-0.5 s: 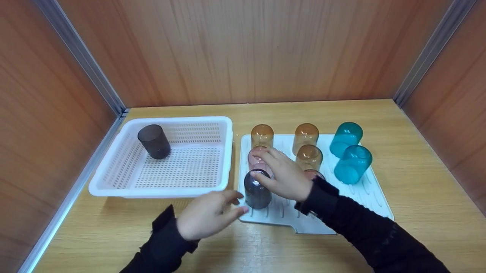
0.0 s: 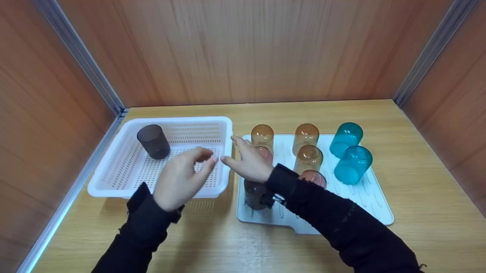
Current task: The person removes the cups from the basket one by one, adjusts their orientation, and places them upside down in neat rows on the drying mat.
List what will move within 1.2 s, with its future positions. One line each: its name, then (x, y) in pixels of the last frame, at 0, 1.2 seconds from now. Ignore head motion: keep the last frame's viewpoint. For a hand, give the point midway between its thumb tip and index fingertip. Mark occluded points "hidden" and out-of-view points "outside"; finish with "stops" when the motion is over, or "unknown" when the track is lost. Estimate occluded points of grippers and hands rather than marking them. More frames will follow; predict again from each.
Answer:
left hand: (213, 157) (164, 130)

